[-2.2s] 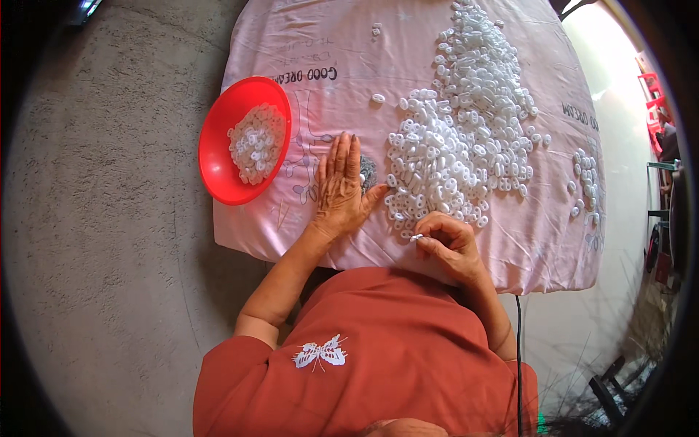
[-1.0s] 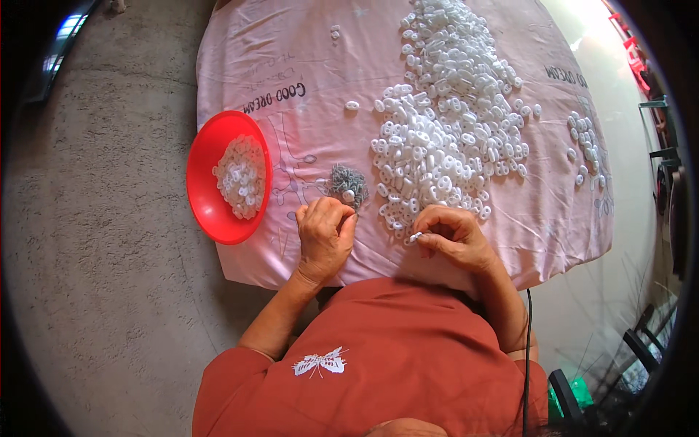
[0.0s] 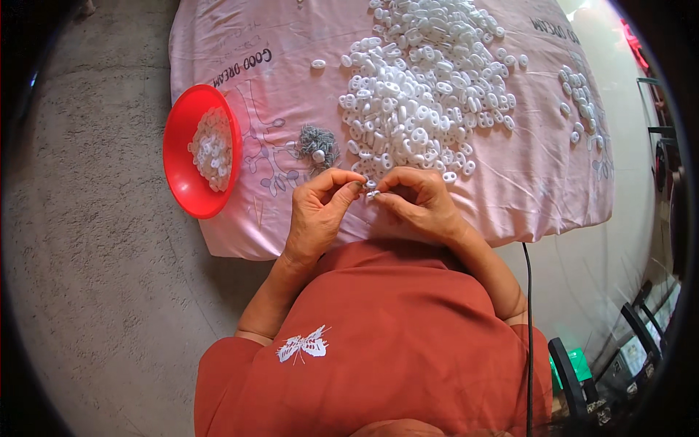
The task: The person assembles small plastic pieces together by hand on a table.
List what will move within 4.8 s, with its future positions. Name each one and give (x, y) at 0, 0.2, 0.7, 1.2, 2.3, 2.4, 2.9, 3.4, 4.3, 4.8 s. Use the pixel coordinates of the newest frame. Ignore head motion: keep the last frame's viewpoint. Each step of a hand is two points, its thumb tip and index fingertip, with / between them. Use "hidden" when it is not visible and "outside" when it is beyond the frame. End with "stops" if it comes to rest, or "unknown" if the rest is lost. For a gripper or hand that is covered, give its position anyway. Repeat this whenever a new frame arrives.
tiny metal spring: (364, 184) (370, 189) (367, 192) (369, 194) (369, 195) (371, 197) (368, 195) hidden hidden hidden
left hand: (356, 185)/(362, 181) (363, 188)/(369, 185) (364, 188)/(371, 189) (365, 187)/(371, 191) (363, 193)/(363, 194) (364, 193)/(364, 192) (361, 192)/(362, 194) (355, 192)/(356, 185) (372, 194)/(369, 192) (374, 190)/(373, 186)

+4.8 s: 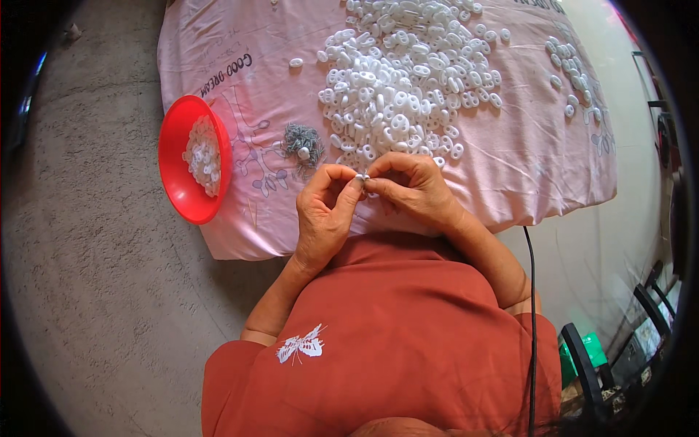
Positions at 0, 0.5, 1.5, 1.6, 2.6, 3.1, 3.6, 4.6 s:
small white plastic insert: (363, 177) (348, 173) (368, 190) (368, 190) (367, 192) stops
white oval two-hole plastic shell: hidden (375, 172) (377, 176) (377, 176) (371, 182) (372, 182) (371, 181) (370, 190)
left hand: (360, 182)/(359, 179) (338, 173)/(342, 172) (359, 187)/(362, 189) (359, 187)/(362, 189) (358, 185)/(362, 190) (358, 185)/(362, 186) (364, 205)/(358, 171) (366, 208)/(370, 180)
right hand: (370, 184)/(367, 183) (381, 178)/(364, 163) (384, 185)/(371, 169) (384, 186)/(371, 169) (379, 194)/(367, 174) (380, 193)/(366, 173) (378, 194)/(368, 175) (380, 187)/(375, 182)

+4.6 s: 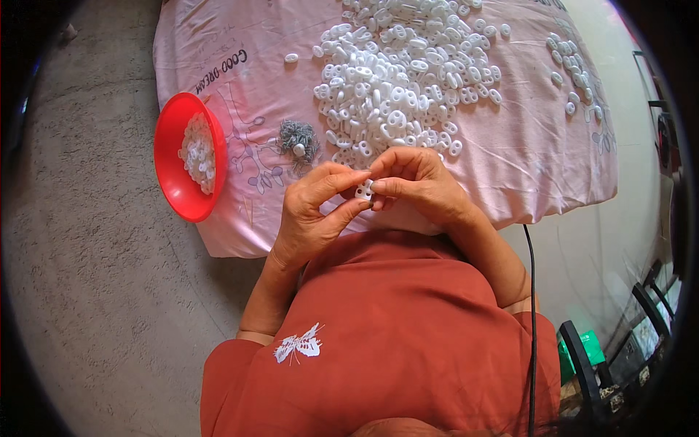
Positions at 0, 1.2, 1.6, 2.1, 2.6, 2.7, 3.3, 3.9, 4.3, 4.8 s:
small white plastic insert: (362, 193) (366, 199) (368, 204) (367, 205) (366, 202) (367, 202) (212, 158) hidden hidden hidden
white oval two-hole plastic shell: (367, 187) (368, 193) (369, 199) (366, 199) (367, 195) (368, 195) (214, 154) hidden hidden hidden
left hand: (363, 206)/(366, 177) (365, 206)/(367, 185) (365, 211)/(366, 191) (365, 210)/(363, 192) (371, 209)/(370, 185) (371, 210)/(370, 185) (225, 157)/(217, 152) (310, 156)/(311, 146) (327, 148)/(325, 138) (318, 156)/(315, 152)
right hand: (377, 184)/(372, 180) (378, 191)/(378, 190) (380, 197)/(380, 195) (378, 201)/(377, 197) (377, 195)/(381, 189) (378, 195)/(382, 189) (385, 179)/(380, 176) (388, 173)/(382, 170) (385, 173)/(381, 171) (385, 168)/(380, 164)

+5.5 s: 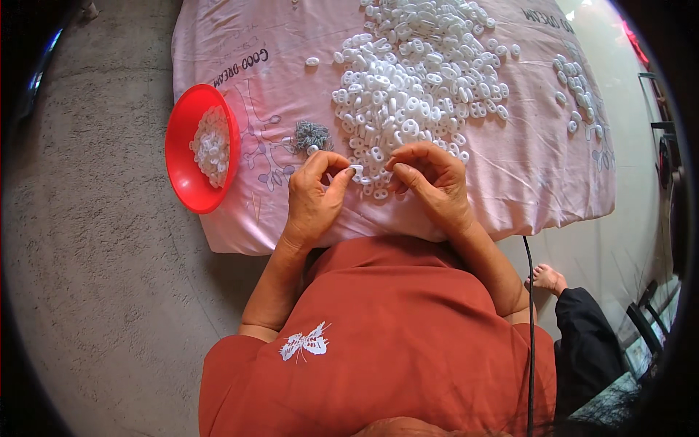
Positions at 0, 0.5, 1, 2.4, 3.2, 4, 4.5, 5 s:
small white plastic insert: hidden (403, 153) (415, 141) (388, 166) (378, 177) stops
tiny metal spring: hidden hidden hidden hidden hidden (337, 160) (366, 170) (376, 172)
left hand: (350, 172)/(345, 170) (357, 170)/(358, 162) (353, 166)/(359, 153) (360, 167)/(366, 158) (371, 181)/(373, 180) (330, 165)/(330, 160) (359, 171)/(360, 168) (370, 177)/(374, 169)
right hand: (398, 170)/(394, 160) (411, 157)/(407, 148) (420, 148)/(417, 136) (390, 174)/(384, 160) (390, 176)/(388, 174) stops

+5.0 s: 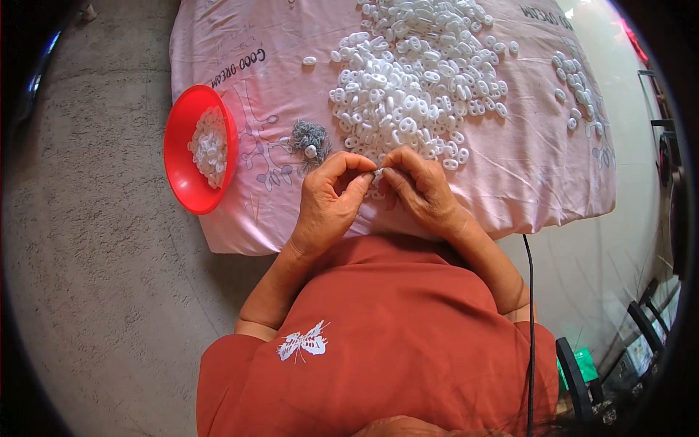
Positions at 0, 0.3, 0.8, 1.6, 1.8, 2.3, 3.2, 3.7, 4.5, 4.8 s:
right hand: (386, 174)/(387, 172) (387, 174)/(385, 174) (383, 176)/(384, 176) (382, 183)/(383, 180) (383, 181)/(382, 179) (385, 182)/(383, 181) (386, 171)/(379, 175) (387, 177)/(370, 172) (386, 174)/(369, 174) (388, 170)/(377, 178)

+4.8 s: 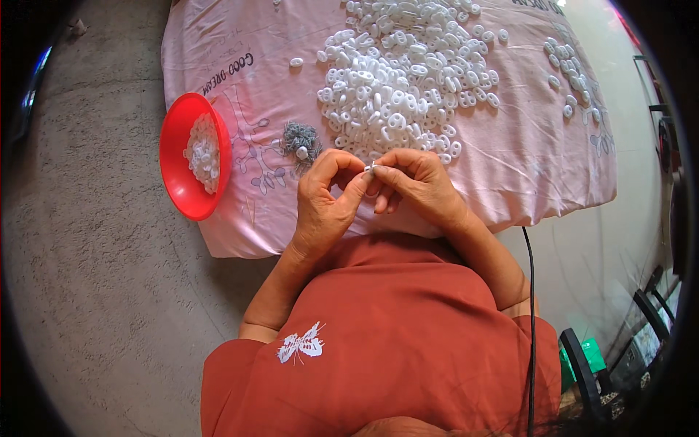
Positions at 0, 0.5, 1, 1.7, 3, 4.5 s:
small white plastic insert: (369, 168) (348, 159) (346, 159) (347, 159) (373, 166) hidden
white oval two-hole plastic shell: hidden hidden (374, 175) (368, 164) (380, 152) (376, 153)
left hand: (365, 173)/(360, 172) (341, 163)/(341, 159) (341, 164)/(339, 160) (340, 164)/(338, 159) (371, 171)/(368, 164) unknown
right hand: (379, 168)/(369, 176) (384, 172)/(382, 161) (380, 179)/(380, 169) (376, 168)/(370, 159) (391, 152)/(383, 161) (388, 156)/(382, 164)

